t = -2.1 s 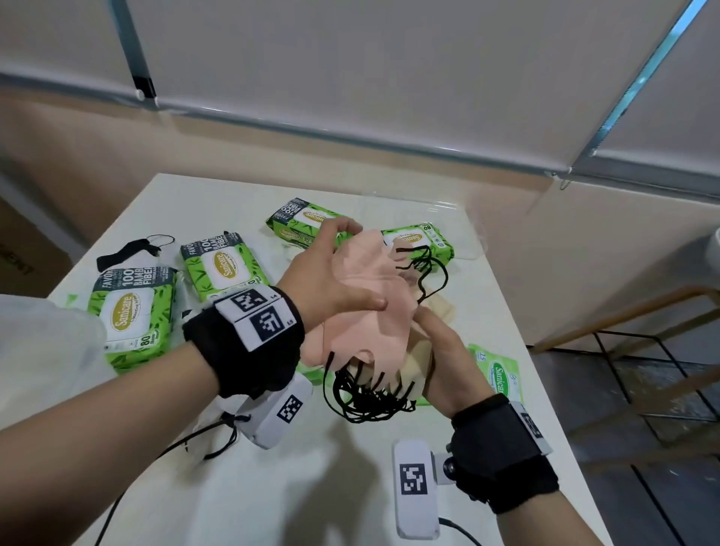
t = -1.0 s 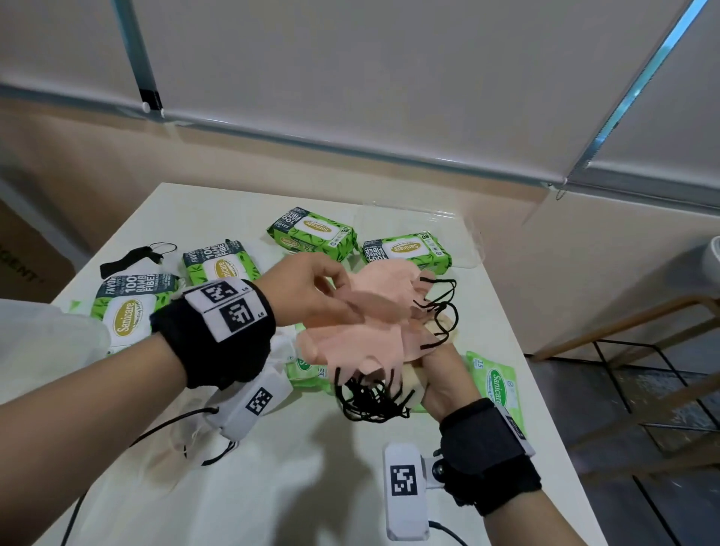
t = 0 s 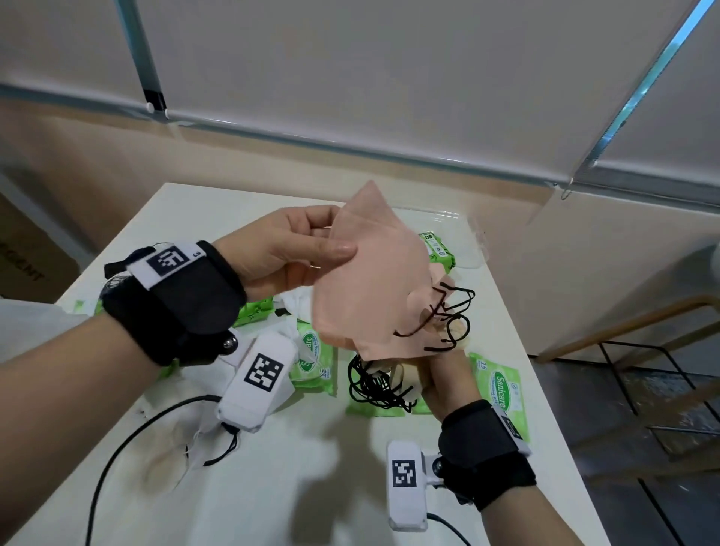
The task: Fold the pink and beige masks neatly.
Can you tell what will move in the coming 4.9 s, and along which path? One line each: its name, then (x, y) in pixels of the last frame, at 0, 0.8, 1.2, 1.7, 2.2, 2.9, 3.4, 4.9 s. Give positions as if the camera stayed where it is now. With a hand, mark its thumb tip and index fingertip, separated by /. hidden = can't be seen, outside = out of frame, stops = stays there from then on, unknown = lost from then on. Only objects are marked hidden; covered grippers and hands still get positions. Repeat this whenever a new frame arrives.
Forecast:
stack of pink and beige masks: (385, 310) (390, 325) (379, 326) (372, 333) (368, 313) (378, 328) (374, 307) (374, 343)
left hand: (351, 260)/(373, 234) (372, 300)/(345, 284) (371, 277)/(362, 277) (374, 313)/(366, 270) (369, 284)/(362, 269) (380, 296)/(373, 279) (348, 237)/(354, 237) (387, 295)/(392, 288)
right hand: (406, 323)/(398, 315) (406, 333)/(393, 317) (406, 323)/(393, 309) (399, 325)/(386, 314) (416, 311)/(386, 305) (401, 323)/(384, 317) (412, 331)/(397, 323) (408, 294)/(394, 288)

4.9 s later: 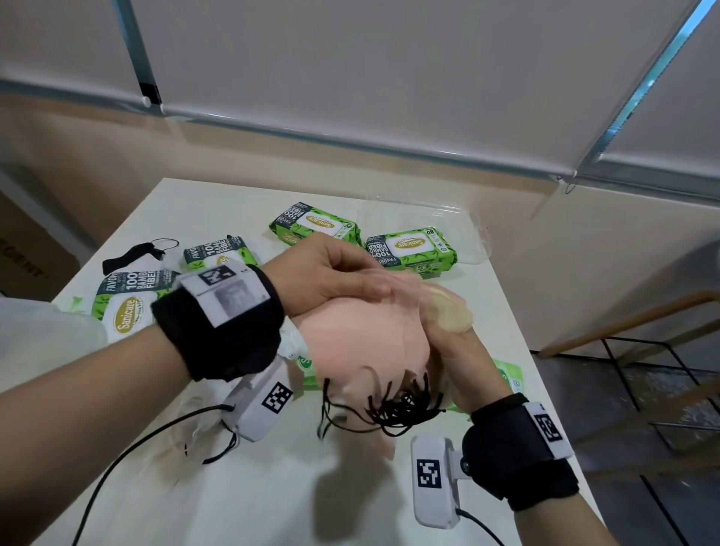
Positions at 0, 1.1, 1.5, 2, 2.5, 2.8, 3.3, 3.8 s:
stack of pink and beige masks: (374, 341) (372, 341) (382, 348) (402, 341) (403, 345) (386, 350) (381, 357) (357, 324)
left hand: (387, 293)/(392, 285) (397, 292)/(404, 275) (385, 294)/(374, 273) (324, 242)/(301, 233) (318, 274)/(327, 244) (342, 259)/(353, 240) (390, 349)/(381, 306) (359, 306)/(347, 299)
right hand: (408, 291)/(394, 285) (398, 315)/(393, 294) (395, 316)/(390, 298) (418, 315)/(400, 311) (418, 320)/(399, 308) (392, 323)/(386, 314) (372, 319)/(367, 323) (411, 330)/(414, 325)

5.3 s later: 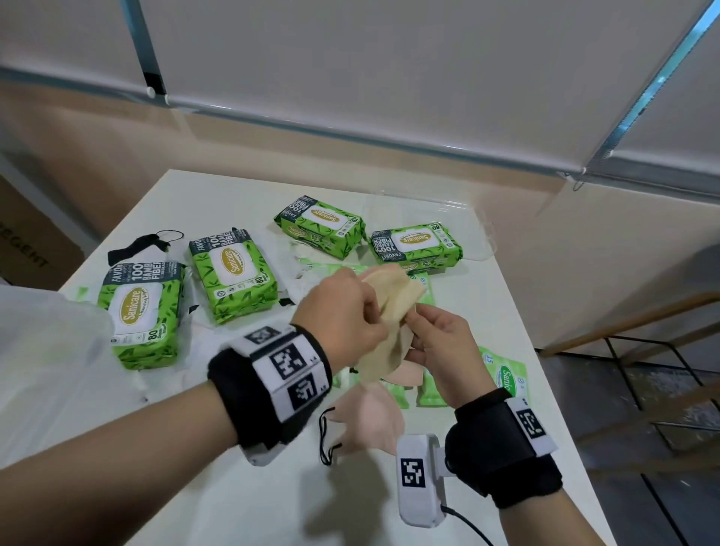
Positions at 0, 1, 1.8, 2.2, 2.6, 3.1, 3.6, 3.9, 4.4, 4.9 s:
stack of pink and beige masks: (380, 315) (357, 312) (365, 318) (366, 314) (364, 318) (364, 326) (365, 332) (352, 299) (358, 320) (374, 318)
beige mask: (394, 321) (419, 292) (382, 326) (383, 320) (384, 335) (374, 343) (368, 349) (384, 330) (363, 320) hidden
left hand: (385, 315)/(380, 320) (385, 289)/(371, 304) (373, 307)/(346, 307) (371, 311)/(348, 305) (381, 312)/(363, 301) (385, 306)/(363, 305) (402, 326)/(362, 321) (357, 275)/(355, 295) (373, 291)/(371, 293) (377, 284)/(359, 264)
right hand: (406, 313)/(388, 314) (442, 296)/(437, 285) (375, 303)/(391, 288) (405, 292)/(411, 293) (385, 301)/(391, 307) (385, 300)/(384, 309) (379, 324)/(374, 322) (405, 306)/(394, 305) (391, 277)/(410, 260) (382, 296)/(377, 287)

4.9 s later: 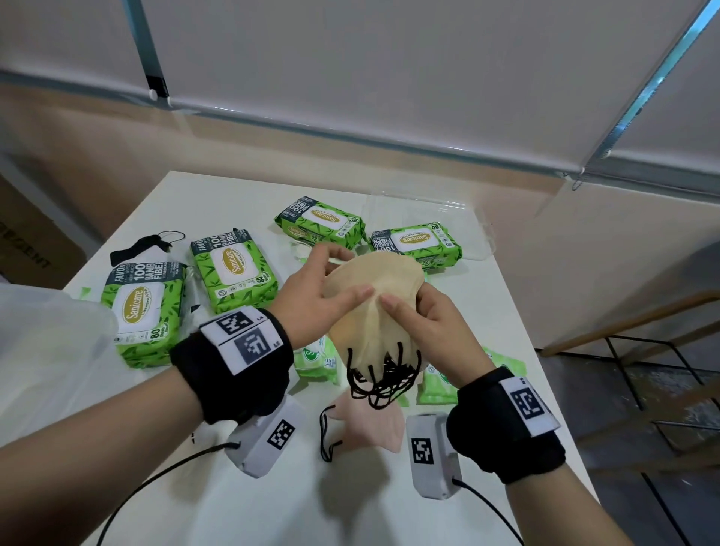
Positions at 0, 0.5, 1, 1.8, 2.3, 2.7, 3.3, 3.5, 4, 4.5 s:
stack of pink and beige masks: (374, 315) (371, 327) (317, 317) (294, 324) (283, 333) (223, 369) (270, 383) (272, 374) (278, 374) (305, 377)
pink mask: (367, 423) (367, 423) (358, 413) (384, 385) (371, 384) (331, 380) (330, 370) (327, 363) hidden hidden
pink mask: (402, 363) (402, 363) (402, 363) (364, 333) (337, 350) (176, 469) (224, 481) (187, 524) hidden hidden
left hand: (376, 282)/(359, 262) (392, 323)/(380, 297) (333, 306)/(308, 302) (309, 313)/(294, 292) (295, 324)/(291, 262) (243, 382)/(244, 354) (287, 392)/(300, 352) (279, 386)/(299, 343) (289, 393)/(295, 341) (302, 374)/(294, 332)
right hand: (381, 293)/(376, 284) (376, 284)/(371, 309) (367, 426)/(394, 405) (390, 355)/(367, 332) (371, 349)/(374, 353) (331, 334)/(345, 334) (310, 328)/(317, 306) (321, 340)/(325, 308) (317, 345)/(302, 330) (321, 350)/(298, 333)

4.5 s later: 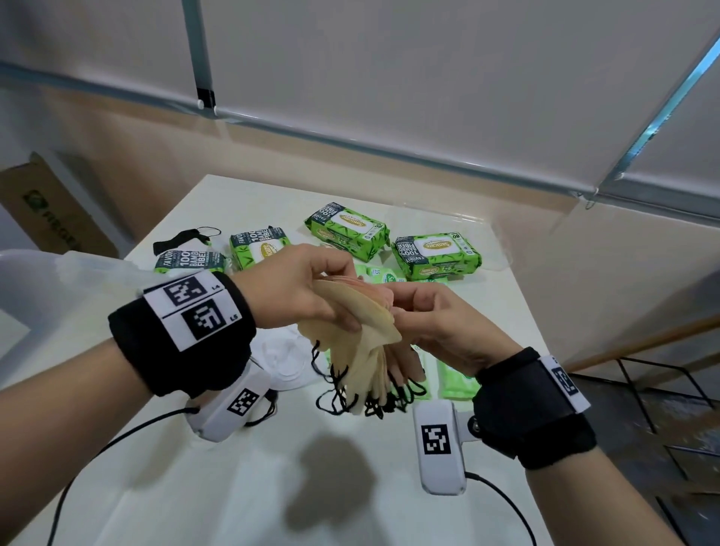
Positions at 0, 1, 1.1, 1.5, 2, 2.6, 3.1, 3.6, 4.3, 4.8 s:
stack of pink and beige masks: (360, 338) (352, 321) (344, 323) (373, 319) (370, 317) (385, 321) (373, 320) (346, 334) (335, 342) (347, 327)
left hand: (363, 329)/(350, 300) (357, 305)/(359, 296) (354, 309)/(353, 299) (365, 284)/(367, 272) (354, 273)/(345, 273) (324, 360)/(357, 254) (360, 316)/(371, 246) (354, 308)/(369, 268) (335, 308)/(344, 291) (347, 290)/(344, 277)
right hand: (375, 314)/(350, 304) (370, 304)/(363, 305) (384, 316)/(373, 315) (360, 318)/(365, 303) (377, 300)/(359, 294) (394, 296)/(371, 289) (364, 316)/(365, 285) (371, 337)/(355, 324) (358, 318)/(347, 316) (367, 302)/(348, 302)

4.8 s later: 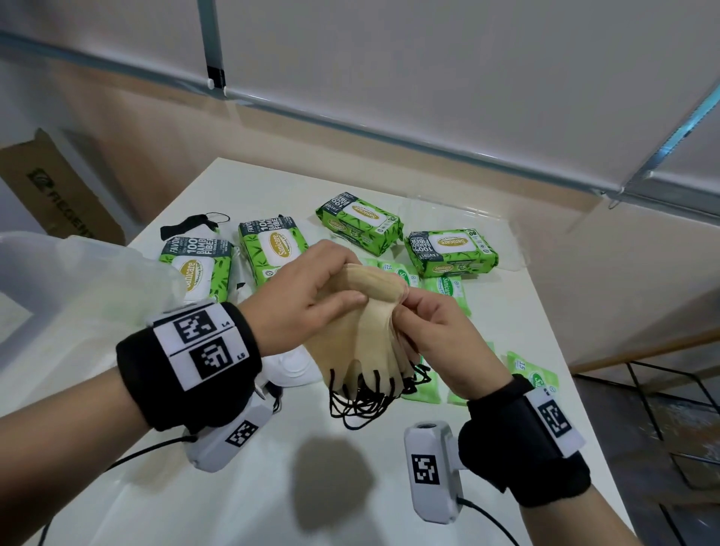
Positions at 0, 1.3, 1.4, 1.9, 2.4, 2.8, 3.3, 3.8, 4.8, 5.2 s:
stack of pink and beige masks: (362, 332) (352, 359) (367, 336) (383, 333) (391, 339) (394, 329) (388, 339) (382, 350) (310, 303) (330, 318)
left hand: (364, 294)/(360, 278) (381, 332)/(378, 320) (385, 312)/(380, 295) (407, 332)/(415, 256) (341, 309)/(348, 300) (371, 380)/(392, 266) (325, 383)/(372, 290) (336, 414)/(355, 326) (324, 324)/(318, 297) (358, 333)/(357, 295)
right hand: (383, 305)/(364, 305) (402, 307)/(377, 297) (397, 307)/(373, 294) (387, 329)/(374, 316) (394, 322)/(379, 298) (392, 296)/(380, 278) (389, 304)/(375, 288) (357, 337)/(357, 306) (378, 333)/(365, 316) (332, 348)/(341, 291)

